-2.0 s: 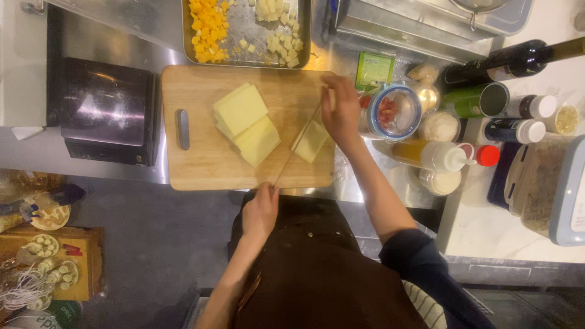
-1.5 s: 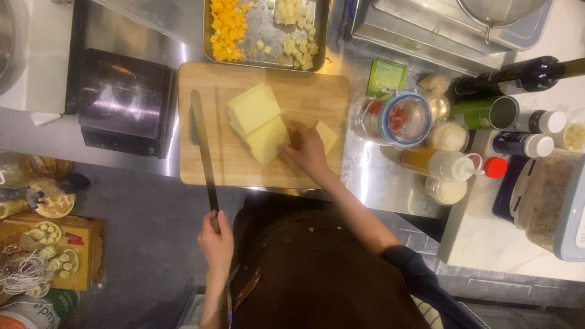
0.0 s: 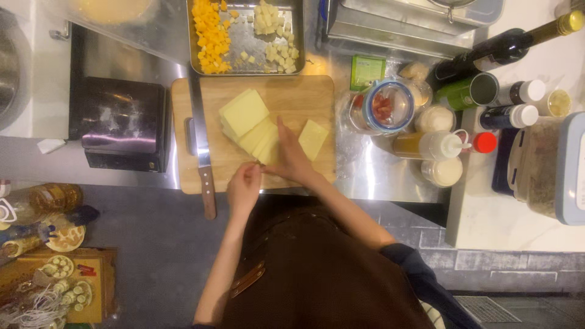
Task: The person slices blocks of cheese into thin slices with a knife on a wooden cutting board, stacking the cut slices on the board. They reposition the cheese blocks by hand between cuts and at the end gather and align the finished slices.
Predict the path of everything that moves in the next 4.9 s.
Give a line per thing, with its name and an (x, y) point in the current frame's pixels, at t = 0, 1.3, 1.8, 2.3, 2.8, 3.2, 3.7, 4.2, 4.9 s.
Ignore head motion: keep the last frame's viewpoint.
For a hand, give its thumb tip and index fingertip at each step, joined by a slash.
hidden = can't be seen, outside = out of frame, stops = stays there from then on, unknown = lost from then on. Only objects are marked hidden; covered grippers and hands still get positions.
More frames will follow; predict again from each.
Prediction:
long knife with wooden handle: (201, 146) (201, 146) (201, 146) (201, 146) (201, 146) (201, 146) (201, 131) (225, 205) (297, 150)
small stack of pale cheese slices: (313, 139) (315, 138) (312, 139) (304, 147) stops
pale cheese slices: (269, 146) (314, 145) (309, 147) (300, 154) hidden hidden hidden hidden hidden
left hand: (259, 164)/(254, 160) (316, 163)/(296, 134) (315, 167)/(295, 133) (310, 177)/(285, 144) (295, 172)/(288, 152) (298, 169)/(289, 147) (221, 174)/(197, 172) (236, 224)/(235, 218) (300, 196)/(290, 194)
right hand: (259, 170)/(278, 112) (321, 133)/(315, 122) (317, 137)/(314, 122) (308, 145)/(301, 129) (301, 173)/(299, 127) (304, 171)/(301, 125) (300, 159)/(301, 131) (307, 151)/(305, 128) (273, 104)/(279, 104)

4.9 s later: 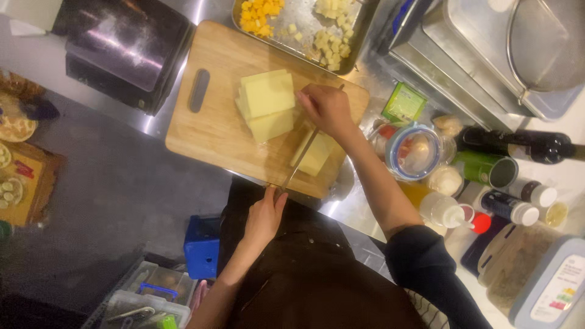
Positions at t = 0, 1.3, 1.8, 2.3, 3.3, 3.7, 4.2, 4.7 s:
long knife with wooden handle: (303, 152) (279, 145) (282, 143) (285, 144) (295, 161) stops
small stack of pale cheese slices: (313, 153) (312, 151) (310, 152) (307, 155) (297, 158) stops
left hand: (285, 195)/(275, 188) (246, 196)/(242, 188) (243, 188)/(240, 181) (247, 187)/(243, 184) (268, 199)/(260, 198) stops
right hand: (299, 95)/(305, 97) (288, 152)/(333, 137) (296, 161)/(326, 132) (284, 158)/(329, 145) (319, 146)/(328, 135) (305, 156)/(310, 146) (307, 157)/(312, 147) (333, 119)/(334, 110)

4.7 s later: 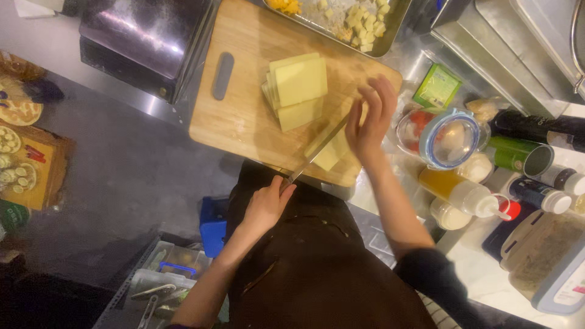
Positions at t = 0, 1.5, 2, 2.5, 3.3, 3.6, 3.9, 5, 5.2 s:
long knife with wooden handle: (319, 149) (316, 146) (292, 140) (298, 146) (319, 148) stops
left hand: (292, 187)/(282, 187) (281, 190)/(272, 183) (256, 190)/(249, 183) (261, 192)/(254, 184) (285, 174)/(273, 169) (286, 175)/(276, 170) (286, 174)/(274, 171) stops
right hand: (362, 105)/(365, 95) (342, 153)/(349, 136) (331, 182)/(308, 148) (330, 175)/(304, 145) (354, 98)/(359, 90) (350, 89)/(354, 86) (349, 88)/(353, 86) (342, 92)/(347, 94) (342, 93)/(347, 94)

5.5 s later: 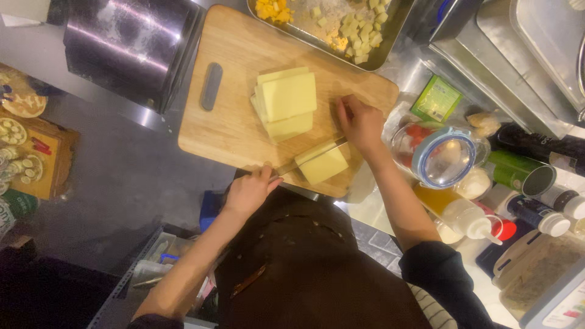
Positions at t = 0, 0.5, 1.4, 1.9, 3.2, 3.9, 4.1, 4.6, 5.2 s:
long knife with wooden handle: (309, 159) (308, 157) (307, 149) (304, 150) (260, 181) (262, 181) (262, 180) (256, 186) (248, 188)
left hand: (281, 179)/(264, 171) (281, 173)/(259, 173) (273, 173)/(261, 159) (276, 176)/(261, 171) (226, 211)/(212, 208) (232, 210)/(216, 205) (230, 210)/(212, 207) (218, 221)/(200, 222) (202, 231)/(183, 229)
right hand: (336, 100)/(341, 101) (334, 96)/(339, 97) (313, 138)/(315, 127) (348, 135)/(355, 129) (310, 181)/(320, 156) stops

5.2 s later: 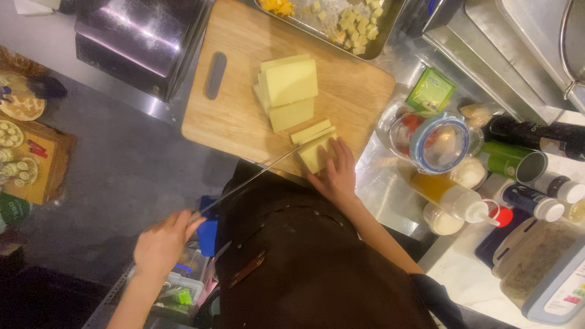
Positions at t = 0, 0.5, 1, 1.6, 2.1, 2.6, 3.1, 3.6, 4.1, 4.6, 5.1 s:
long knife with wooden handle: (249, 182) (283, 173) (306, 158) stops
left hand: (202, 224)/(183, 221) (247, 207)/(230, 200) (272, 188)/(255, 183) stops
right hand: (310, 173)/(321, 146) (357, 136)/(358, 128) (347, 100)/(348, 95) (343, 90)/(347, 78) stops

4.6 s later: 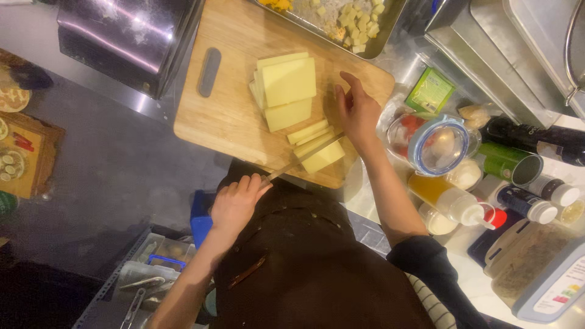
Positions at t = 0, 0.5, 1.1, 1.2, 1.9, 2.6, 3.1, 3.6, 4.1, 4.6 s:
long knife with wooden handle: (302, 158) (301, 158) (300, 158) (300, 157) (299, 157) (295, 150) (298, 147) (279, 153) (294, 143) (296, 152)
left hand: (268, 188)/(252, 185) (267, 188)/(253, 184) (264, 186)/(253, 181) (265, 185)/(253, 180) (257, 178)/(251, 171) (265, 173)/(255, 158) (264, 172)/(251, 168) (240, 182)/(230, 176) (263, 169)/(250, 162) (260, 180)/(246, 174)
right hand: (338, 89)/(343, 74) (338, 89)/(343, 74) (339, 89)/(343, 75) (338, 89)/(342, 76) (337, 90)/(340, 77) (327, 120)/(334, 113) (298, 159)/(312, 147) (298, 158)/(311, 147) (305, 153)/(306, 140) (320, 158)/(333, 149)

